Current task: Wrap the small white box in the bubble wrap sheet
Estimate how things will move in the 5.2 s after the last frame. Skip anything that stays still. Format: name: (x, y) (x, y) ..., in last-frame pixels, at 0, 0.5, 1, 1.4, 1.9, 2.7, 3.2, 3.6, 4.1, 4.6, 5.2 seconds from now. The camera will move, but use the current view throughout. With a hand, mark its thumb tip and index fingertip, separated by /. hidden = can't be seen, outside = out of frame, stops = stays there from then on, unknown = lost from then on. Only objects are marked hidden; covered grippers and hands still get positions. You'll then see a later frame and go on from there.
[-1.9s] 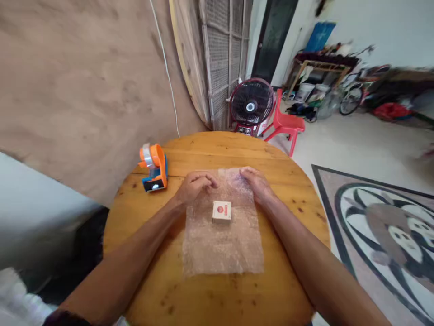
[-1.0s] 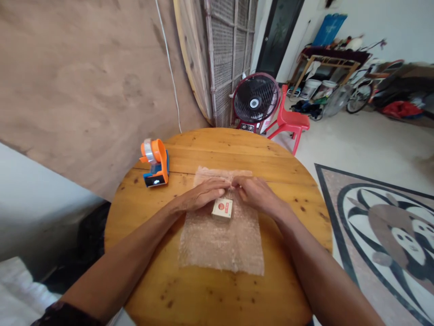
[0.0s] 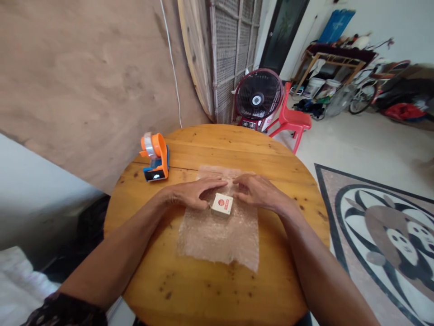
small white box with red logo: (222, 205) (223, 207) (275, 181) (279, 184) stops
bubble wrap sheet: (220, 221) (219, 221) (223, 217) (219, 219) (216, 210) (215, 218) (214, 214) stops
left hand: (208, 209)/(228, 185) (207, 217)/(230, 191) (214, 227)/(230, 195) (221, 216)/(230, 196) (215, 217)/(225, 189) (220, 208)/(226, 200) (216, 213)/(226, 198) (215, 217)/(224, 193) (219, 214)/(226, 193) (218, 225)/(227, 196) (216, 229)/(228, 195)
right hand: (239, 194)/(236, 189) (228, 220)/(211, 194) (275, 183)/(270, 175) (261, 213)/(250, 211) (233, 196)/(232, 185) (233, 210)/(232, 184) (233, 201)/(234, 179) (234, 202)/(236, 177) (235, 208)/(236, 178) stops

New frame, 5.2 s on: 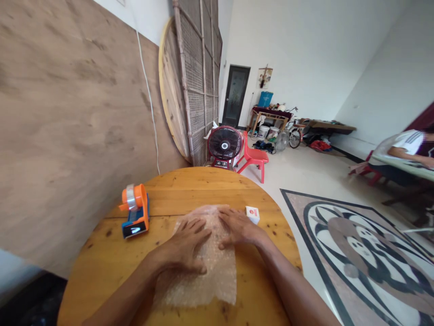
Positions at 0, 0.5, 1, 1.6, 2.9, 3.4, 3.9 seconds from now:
right hand: (218, 250)/(217, 218) (219, 249)/(217, 216) (220, 247)/(217, 215) (219, 245)/(217, 215) (211, 271)/(207, 250) (242, 233)/(239, 217) unknown

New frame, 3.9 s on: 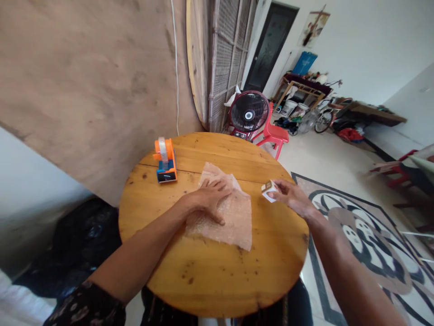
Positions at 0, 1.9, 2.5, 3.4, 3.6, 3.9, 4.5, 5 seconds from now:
bubble wrap sheet: (221, 209) (221, 209) (220, 211) (223, 209) (225, 205) (228, 208) (236, 193) (232, 196)
left hand: (222, 225)/(232, 194) (210, 197)/(231, 186) (209, 198)/(236, 190) (214, 198)/(226, 191) (214, 221)/(225, 199) (215, 239)/(228, 217) (230, 192)/(228, 194) (231, 190)/(227, 191)

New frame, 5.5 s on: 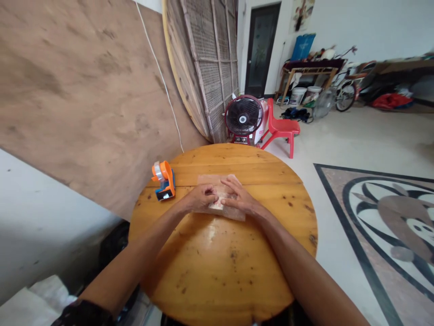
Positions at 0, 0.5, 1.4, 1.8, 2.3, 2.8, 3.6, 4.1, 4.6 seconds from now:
left hand: (218, 198)/(215, 198) (220, 196)/(216, 197) (209, 197)/(202, 201) (200, 204)/(190, 209) (204, 200)/(199, 203) (207, 197)/(205, 199) (214, 196)/(213, 198) (213, 203)/(216, 203) (213, 208)/(220, 201)
right hand: (221, 202)/(220, 181) (222, 196)/(221, 180) (223, 196)/(215, 189) (222, 196)/(213, 197) (221, 196)/(213, 197) (222, 196)/(214, 187) (222, 198)/(215, 189) stops

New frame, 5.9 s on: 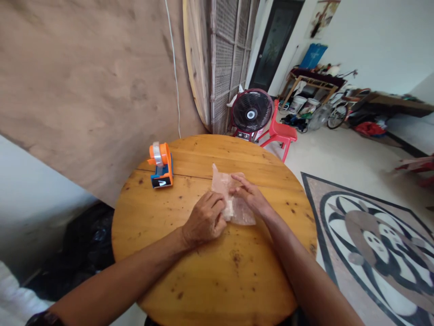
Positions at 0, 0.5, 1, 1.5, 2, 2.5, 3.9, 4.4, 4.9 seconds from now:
bubble wrap sheet: (231, 197) (231, 195) (228, 195) (223, 191) (219, 191) (219, 188) (225, 190) stops
left hand: (220, 216)/(228, 210) (221, 218)/(228, 212) (220, 218)/(227, 213) (222, 218)/(229, 210) (216, 216)/(224, 202) (216, 210)/(227, 210) (226, 211)/(228, 213) stops
right hand: (235, 188)/(231, 177) (240, 209)/(250, 184) (240, 205)/(244, 214) (229, 203)/(232, 210) (227, 215)/(220, 216) (227, 222)/(222, 215) (229, 160)/(228, 168) (235, 181)/(229, 176) (235, 172)/(228, 172)

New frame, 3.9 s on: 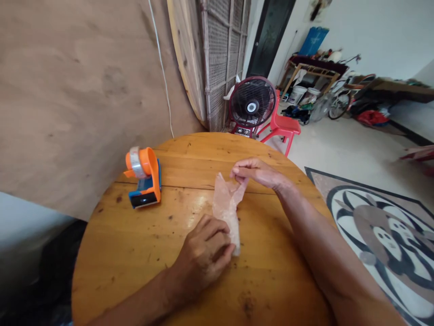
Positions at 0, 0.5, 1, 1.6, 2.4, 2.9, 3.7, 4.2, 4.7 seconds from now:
right hand: (231, 170)/(229, 178) (240, 194)/(231, 188) (239, 182)/(230, 182) (240, 196)/(228, 184) (241, 193)/(234, 188) (239, 182)/(231, 185) (232, 174)/(232, 175) (231, 175)/(230, 176) (226, 174)/(224, 174)

